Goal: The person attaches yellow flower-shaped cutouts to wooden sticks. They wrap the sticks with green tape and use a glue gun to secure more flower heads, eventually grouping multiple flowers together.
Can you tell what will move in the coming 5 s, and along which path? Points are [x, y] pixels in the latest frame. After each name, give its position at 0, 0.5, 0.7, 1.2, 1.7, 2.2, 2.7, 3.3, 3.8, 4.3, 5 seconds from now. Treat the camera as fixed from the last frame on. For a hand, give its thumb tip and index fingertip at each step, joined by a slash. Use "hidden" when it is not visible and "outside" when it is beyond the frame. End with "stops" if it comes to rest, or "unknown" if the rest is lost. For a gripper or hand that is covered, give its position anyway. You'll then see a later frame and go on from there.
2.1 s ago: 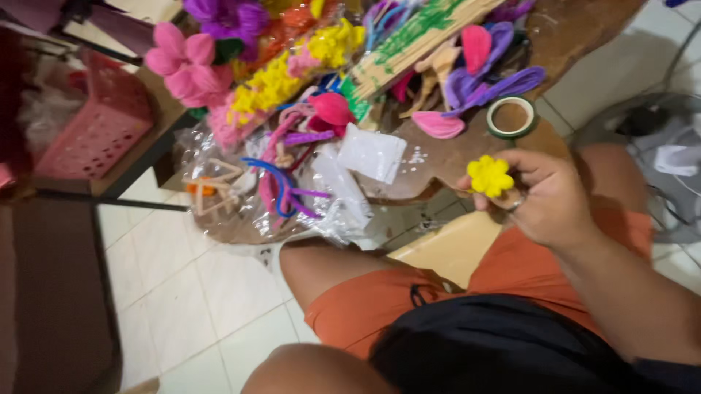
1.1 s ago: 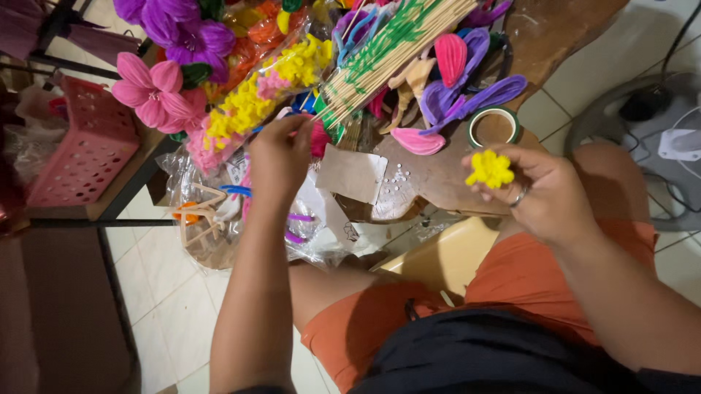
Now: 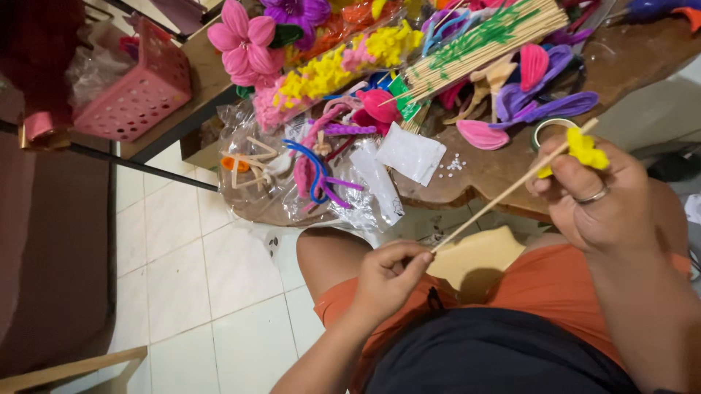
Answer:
yellow pipe-cleaner flower: [584, 151] [495, 197] [505, 178] [511, 179] [506, 197] [504, 204] [492, 213] [493, 212] [490, 210] [498, 214] [441, 218]
wooden stick: [513, 187] [467, 214] [449, 193] [476, 213] [476, 220] [469, 223] hidden hidden hidden hidden hidden
left hand: [429, 255]/[431, 258] [474, 234]/[471, 189] [438, 211]/[455, 188] [464, 228]/[480, 204] [463, 233]/[478, 194] [472, 228]/[483, 203] [467, 230]/[479, 209] [467, 230]/[479, 214] [469, 230]/[477, 215] [474, 234]/[483, 225] [428, 239]/[429, 229]
right hand: [557, 164]/[553, 153] [471, 205]/[476, 193] [483, 191]/[489, 151] [495, 194]/[498, 152] [500, 220]/[492, 178] [498, 220]/[491, 180] [491, 223]/[484, 187] [486, 228]/[484, 187] [487, 223]/[494, 190] [503, 230]/[503, 206] [570, 247]/[578, 232]

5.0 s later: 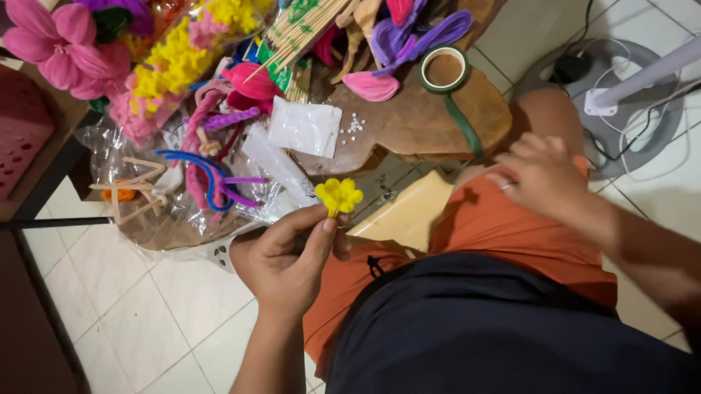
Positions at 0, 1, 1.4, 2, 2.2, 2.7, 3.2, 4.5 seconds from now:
yellow pipe-cleaner flower: [338, 196] [393, 211] [395, 212] [372, 329] [335, 359] [274, 339] [334, 256] [245, 215]
green tape roll: [445, 70] [440, 74] [436, 70] [434, 80] [437, 89] [441, 96] [424, 107] [436, 100]
left hand: [330, 224]/[330, 212] [388, 228]/[391, 221] [387, 232]/[387, 234] [349, 321]/[357, 311] [317, 344]/[329, 335] [264, 350]/[278, 336] [317, 272]/[324, 264] [259, 245]/[249, 239]
right hand: [491, 179]/[496, 161] [433, 158]/[432, 160] [424, 156]/[423, 154] [466, 107]/[435, 88] [465, 112]/[441, 102] [456, 124]/[440, 107] [370, 254]/[345, 227] [447, 131]/[432, 113]

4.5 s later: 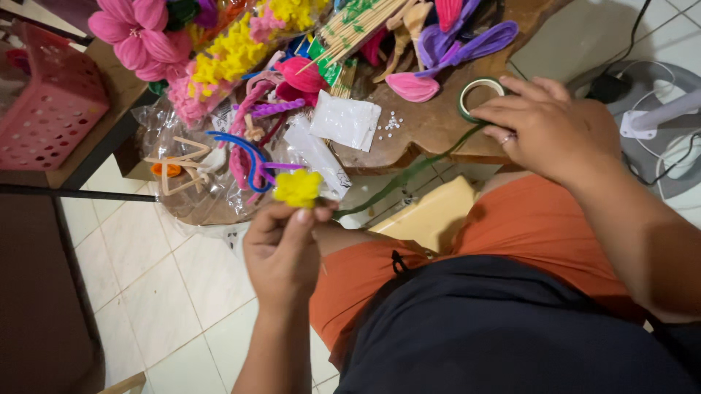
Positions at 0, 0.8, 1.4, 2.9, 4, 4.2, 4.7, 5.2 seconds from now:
yellow pipe-cleaner flower: [297, 188] [293, 174] [381, 128] [454, 145] [463, 126] [464, 132] [474, 142] [457, 126]
wooden stick: [322, 263] hidden hidden [439, 169] [443, 156] [439, 160] [446, 168] [397, 180]
left hand: [306, 217]/[299, 211] [303, 202]/[299, 201] [379, 165]/[376, 152] [432, 174]/[435, 176] [432, 174]/[436, 163] [432, 176]/[436, 163] [424, 182]/[441, 181] [422, 169]/[429, 160]
right hand: [487, 132]/[473, 114] [463, 159]/[464, 110] [415, 174]/[403, 144] [449, 171]/[450, 124] [453, 141]/[462, 144] [444, 144]/[453, 150] [448, 163]/[450, 154] [450, 140]/[457, 126]

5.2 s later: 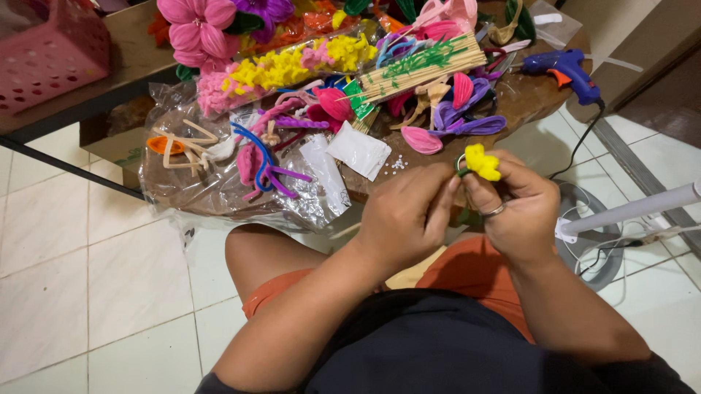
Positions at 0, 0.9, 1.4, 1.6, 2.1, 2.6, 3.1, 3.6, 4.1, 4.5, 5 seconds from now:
yellow pipe-cleaner flower: [481, 162] [480, 164] [483, 165] [482, 179] [485, 167] [512, 158] [515, 174] [527, 152] [512, 152] [523, 175] [529, 145]
wooden stick: [422, 194] [464, 185] [468, 187] [468, 203] [462, 182] [456, 190] [482, 206] [456, 189] [470, 174] [481, 194] [474, 178]
left hand: [456, 183]/[460, 179] [460, 185]/[470, 189] [462, 185]/[469, 193] [461, 199]/[462, 213] [458, 183]/[469, 190] [472, 187]/[479, 180] [478, 202]/[479, 216] [484, 185]/[492, 171] [466, 179]/[471, 171] [474, 194]/[481, 202] [478, 188]/[475, 176]
right hand: [467, 175]/[473, 167] [476, 178]/[477, 175] [476, 181]/[479, 173] [477, 189]/[475, 183] [464, 178]/[461, 178] [482, 167]/[479, 161] [489, 197]/[480, 192] [484, 163]/[489, 157] [477, 170]/[483, 174] [490, 194]/[486, 184] [493, 170]/[494, 162]

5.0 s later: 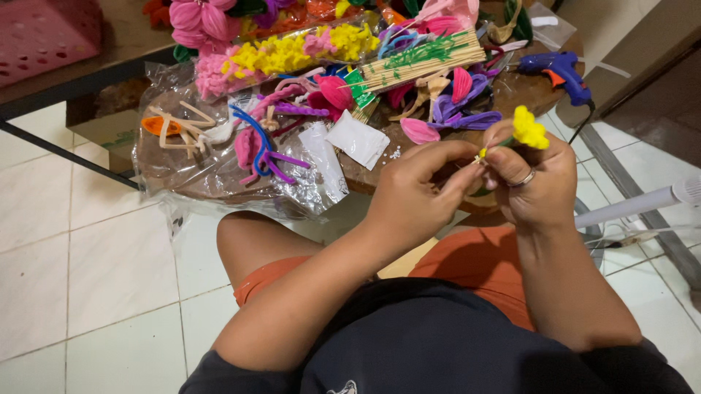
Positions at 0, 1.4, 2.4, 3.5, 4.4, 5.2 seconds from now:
yellow pipe-cleaner flower: [529, 128] [520, 114] [514, 128] [504, 146] [506, 144] [505, 119]
wooden stick: [475, 160] [471, 157] [460, 165] [458, 175] [448, 167] [451, 150]
left hand: [480, 168]/[477, 156] [468, 165]/[469, 152] [457, 168]/[461, 171] [451, 174]/[458, 188] [384, 27]/[371, 26] [460, 103]/[461, 98]
right hand: [493, 153]/[494, 146] [477, 147]/[479, 140] [464, 161]/[465, 153] [455, 179]/[457, 169] [469, 161]/[467, 159] [466, 140]/[465, 143]

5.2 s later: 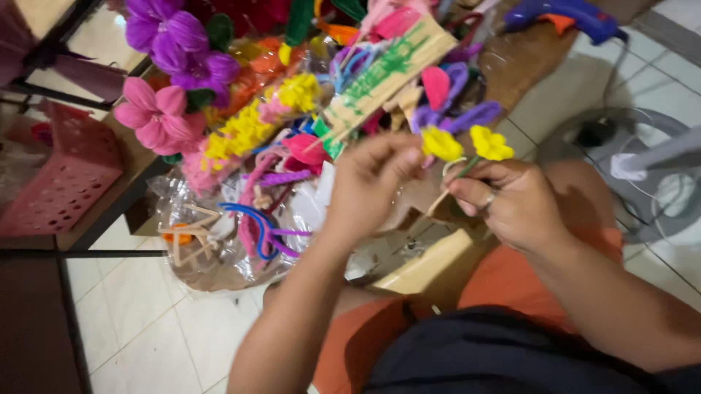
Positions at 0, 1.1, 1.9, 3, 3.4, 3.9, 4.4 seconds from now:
yellow pipe-cleaner flower: [491, 143] [490, 149] [533, 137] [514, 147] [507, 144] [475, 136] [462, 144]
wooden stick: [438, 200] [449, 220] [474, 216] [463, 213] [457, 217] [425, 225] [423, 238]
yellow pipe-cleaner flower: [440, 143] [428, 172] [391, 140] stops
yellow pipe-cleaner flower: hidden hidden hidden hidden [307, 52] [404, 146] [435, 179]
left hand: [425, 153]/[425, 143] [422, 190]/[418, 185] [386, 153]/[382, 154] [308, 56]/[311, 63] [293, 45]/[294, 50] [380, 155]/[383, 155] [412, 181]/[414, 178]
right hand: [452, 183]/[452, 185] [464, 196]/[466, 204] [501, 189]/[493, 180] [485, 188]/[486, 198] [481, 190]/[476, 190] [451, 185]/[441, 181] [443, 194]/[443, 191]

